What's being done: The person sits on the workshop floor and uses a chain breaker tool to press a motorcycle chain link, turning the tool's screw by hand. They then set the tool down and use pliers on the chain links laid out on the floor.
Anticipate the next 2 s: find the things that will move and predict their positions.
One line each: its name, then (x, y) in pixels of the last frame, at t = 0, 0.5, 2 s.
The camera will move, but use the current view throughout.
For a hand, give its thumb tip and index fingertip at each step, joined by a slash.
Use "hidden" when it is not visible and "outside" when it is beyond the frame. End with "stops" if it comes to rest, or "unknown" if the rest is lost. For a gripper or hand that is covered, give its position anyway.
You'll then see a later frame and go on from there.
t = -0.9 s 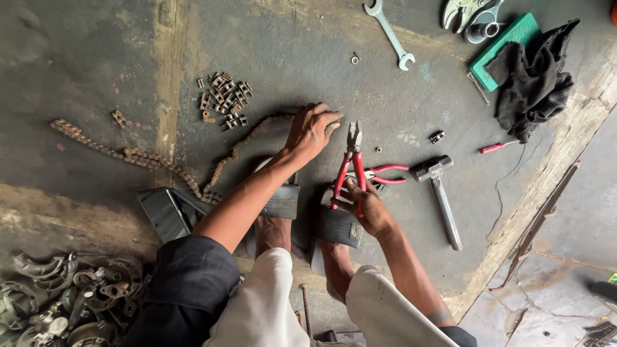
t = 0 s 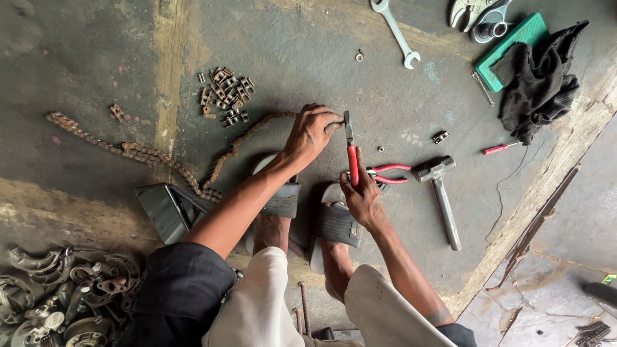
red-handled combination pliers: (352, 151) (350, 151) (331, 133)
rusty motorcycle chain: (215, 173) (214, 172) (136, 192)
left hand: (338, 125)/(340, 118) (337, 126)/(337, 118) (382, 138)/(373, 109)
right hand: (342, 176)/(361, 148) (341, 174)/(359, 147) (327, 147)/(327, 136)

